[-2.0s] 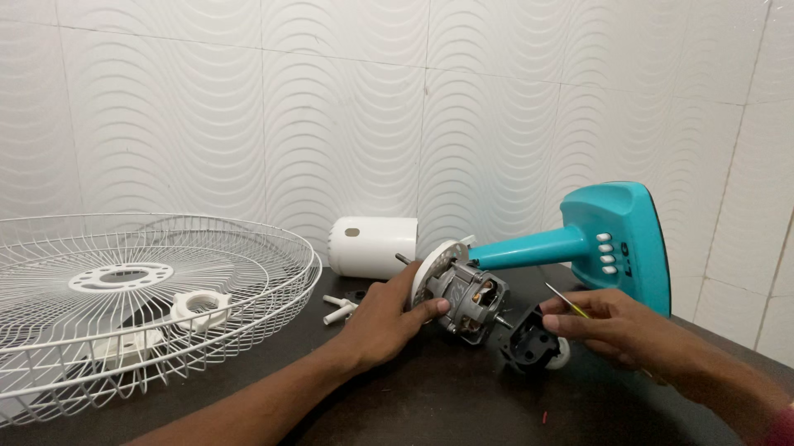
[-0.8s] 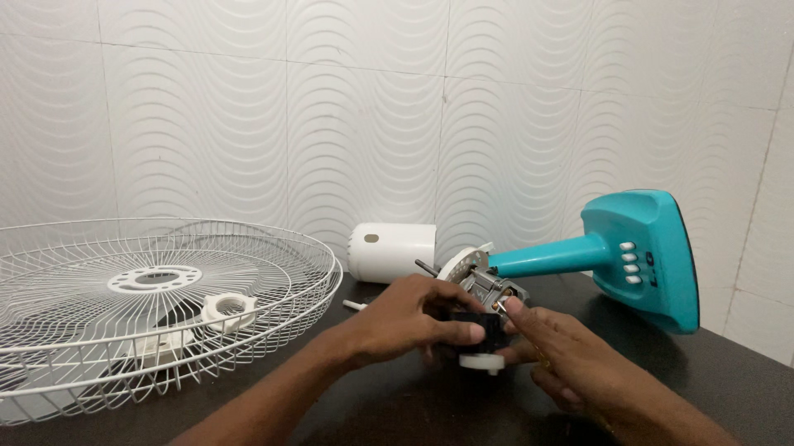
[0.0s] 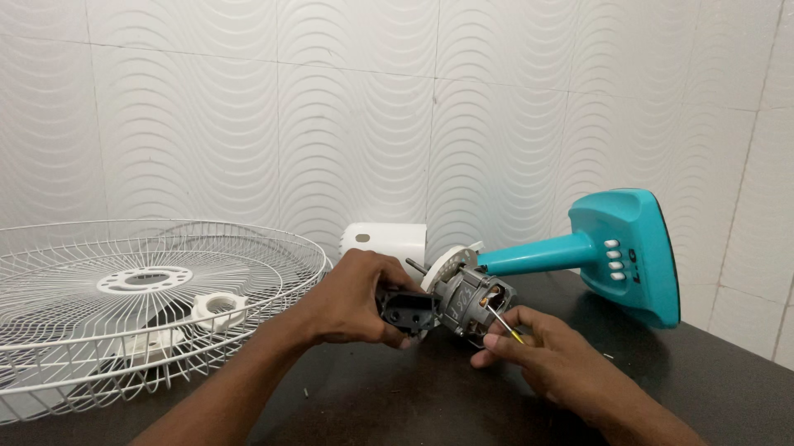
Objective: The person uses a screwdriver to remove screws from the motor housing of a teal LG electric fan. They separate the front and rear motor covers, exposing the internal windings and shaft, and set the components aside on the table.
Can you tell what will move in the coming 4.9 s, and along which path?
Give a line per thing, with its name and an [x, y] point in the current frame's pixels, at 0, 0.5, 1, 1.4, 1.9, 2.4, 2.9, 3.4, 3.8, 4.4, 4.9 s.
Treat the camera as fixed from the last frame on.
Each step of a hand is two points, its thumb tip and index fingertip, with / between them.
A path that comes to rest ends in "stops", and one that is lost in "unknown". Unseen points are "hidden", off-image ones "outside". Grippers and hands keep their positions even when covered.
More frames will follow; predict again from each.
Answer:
yellow-handled screwdriver: [516, 337] [505, 343] [503, 338] [495, 345] [501, 344] [506, 345] [495, 348] [493, 354] [497, 350] stops
black gearbox with white wheel: [407, 311] [391, 299] [411, 287] [439, 338] [448, 345] [450, 345] [436, 346] [427, 350] [428, 356] [379, 328] [375, 326]
small metal screw: hidden [390, 342] [390, 342] [390, 342] [390, 342] [390, 314] [371, 276] [391, 276] hidden hidden hidden
left hand: [402, 346]/[416, 300] [374, 317]/[402, 288] [407, 314]/[411, 280] [434, 380]/[439, 328] [399, 321]/[404, 315] [371, 325]/[377, 324] [384, 248]/[399, 252] [411, 248]/[419, 276] [439, 367]/[441, 323] [388, 326]/[389, 304] [365, 343]/[383, 309]
right hand: [483, 333]/[495, 338] [470, 352]/[482, 365] [457, 344]/[458, 323] [454, 368]/[468, 336] [455, 373]/[481, 352] [456, 371]/[479, 356] [456, 376]/[471, 360] [460, 387]/[460, 354] [463, 370]/[460, 350] [465, 375]/[461, 354] [468, 375]/[464, 353]

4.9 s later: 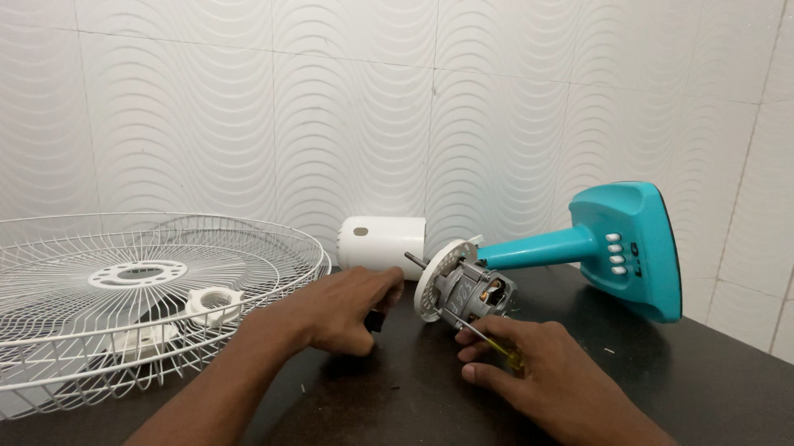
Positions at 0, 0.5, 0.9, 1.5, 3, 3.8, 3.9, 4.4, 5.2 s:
yellow-handled screwdriver: [498, 347] [498, 346] [498, 346] [558, 306] [562, 283] [566, 300] [568, 296] [563, 231] [597, 259]
black gearbox with white wheel: [373, 322] [379, 316] hidden hidden [328, 329] stops
fan motor with white front plate: [465, 289] [465, 289] [465, 289] [469, 295] [497, 293] [501, 292] [501, 292] [532, 287] [516, 289]
left hand: [363, 340]/[381, 305] [407, 342]/[373, 329] [409, 322]/[376, 323] [444, 290]/[425, 267] [470, 300]/[470, 288] [472, 343]/[458, 257] [472, 350]/[459, 259] [499, 376]/[494, 271] [478, 345]/[480, 288]
right hand: [467, 372]/[463, 350] [466, 372]/[462, 350] [465, 370]/[462, 349] [523, 308]/[526, 317] [508, 296]/[543, 266] [537, 292]/[546, 332] [539, 292]/[547, 330] [534, 226]/[542, 252] [548, 278]/[570, 264]

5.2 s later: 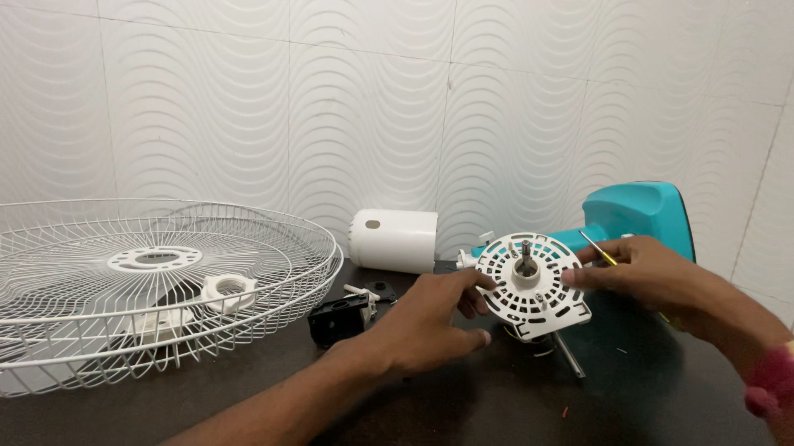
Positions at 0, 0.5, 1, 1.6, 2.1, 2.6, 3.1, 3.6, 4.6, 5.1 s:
yellow-handled screwdriver: [610, 260] [590, 248] [563, 246] [562, 275] [576, 254] [580, 272] [528, 319] [522, 314] stops
fan motor with white front plate: [530, 287] [536, 304] [508, 296] [494, 288] [493, 286] [494, 283] [485, 285] stops
left hand: [490, 342]/[493, 285] [491, 341]/[481, 260] [497, 297]/[469, 252] [491, 298]/[472, 255] [507, 311]/[474, 253] [495, 297]/[475, 245] [465, 283]/[463, 246] [466, 286]/[459, 253] [462, 282]/[463, 261] [461, 282]/[462, 254]
right hand: [560, 278]/[582, 265] [562, 271]/[543, 245] [525, 264]/[515, 235] [551, 263]/[536, 258] [577, 260]/[571, 249] [604, 283]/[587, 274] [536, 323]/[541, 327] [536, 311]/[531, 331] [520, 323]/[529, 320] [513, 307]/[523, 312]

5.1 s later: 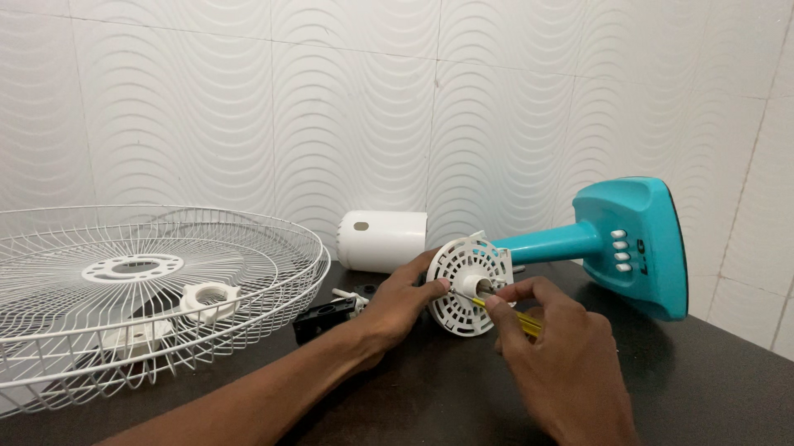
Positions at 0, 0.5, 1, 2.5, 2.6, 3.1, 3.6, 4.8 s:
yellow-handled screwdriver: [507, 315] [494, 307] [473, 300] [498, 302] [503, 302] [506, 303] [510, 304] [507, 312]
left hand: [448, 282]/[449, 253] [444, 271]/[422, 249] [441, 274]/[420, 253] [448, 275]/[424, 253] [449, 271]/[422, 251] [442, 265]/[424, 253] stops
right hand: [499, 307]/[511, 311] [481, 313]/[479, 298] [494, 331]/[467, 315] [473, 296]/[500, 276] [483, 279]/[514, 265] [500, 298]/[525, 283] [491, 293]/[524, 288] [508, 309]/[521, 294]

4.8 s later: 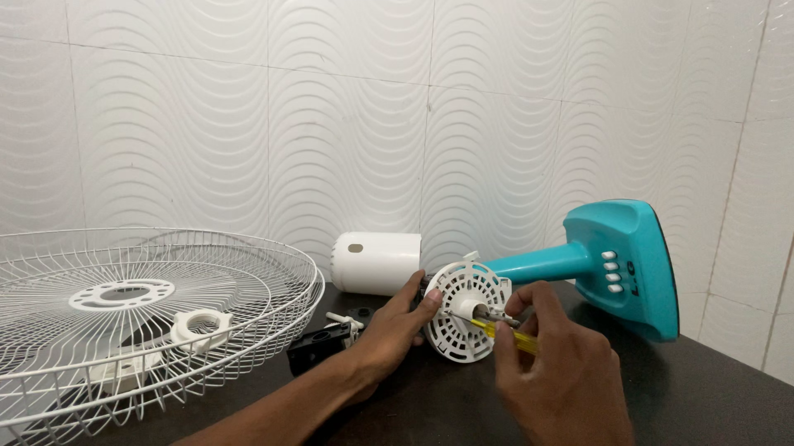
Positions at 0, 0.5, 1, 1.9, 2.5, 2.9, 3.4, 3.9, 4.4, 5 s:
left hand: [439, 287]/[419, 276] [438, 289]/[418, 272] [439, 289]/[420, 274] [441, 288]/[419, 272] [441, 287]/[421, 270] [441, 289]/[420, 272] [442, 290]/[418, 273] [443, 289]/[420, 271] [442, 289]/[420, 271] [452, 297]/[421, 257]
right hand: [503, 329]/[515, 314] [499, 323]/[529, 323] [498, 348]/[503, 318] [500, 341]/[502, 307] [496, 324]/[526, 312] [499, 338]/[518, 310] [497, 312]/[515, 321] [502, 328]/[519, 302] [500, 324]/[521, 307] [497, 316]/[509, 306]

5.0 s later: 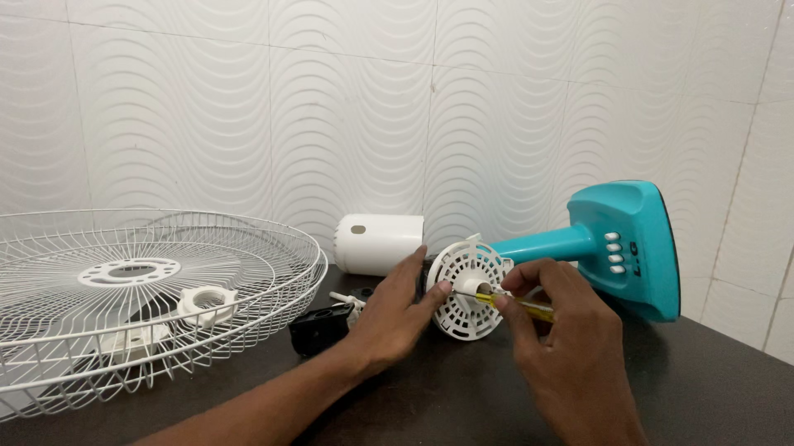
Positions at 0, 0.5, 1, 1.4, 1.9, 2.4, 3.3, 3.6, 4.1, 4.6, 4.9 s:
yellow-handled screwdriver: [511, 305] [516, 303] [520, 302] [525, 299] [529, 296] [532, 298] [530, 297] [530, 299] [559, 294] [555, 315] [489, 356]
fan motor with white front plate: [468, 290] [474, 284] [478, 288] [481, 287] [480, 287] [482, 286] [480, 287] [478, 289] [484, 288] [487, 283] [480, 289]
left hand: [453, 279]/[422, 240] [458, 307]/[463, 270] [464, 293]/[468, 284] [466, 294]/[460, 279] [466, 293]/[467, 270] [467, 292]/[462, 275] [458, 280]/[455, 264] [457, 291]/[457, 273] [476, 299]/[480, 256] [514, 303]/[512, 277] [488, 318]/[470, 333]
right hand: [498, 297]/[511, 287] [502, 307]/[507, 286] [528, 293]/[546, 279] [529, 295]/[536, 282] [539, 301]/[539, 286] [542, 297]/[538, 289] [537, 296]/[536, 288] [534, 298]/[535, 291] [576, 285]/[574, 275] [522, 283]/[511, 296] [549, 297]/[542, 307]

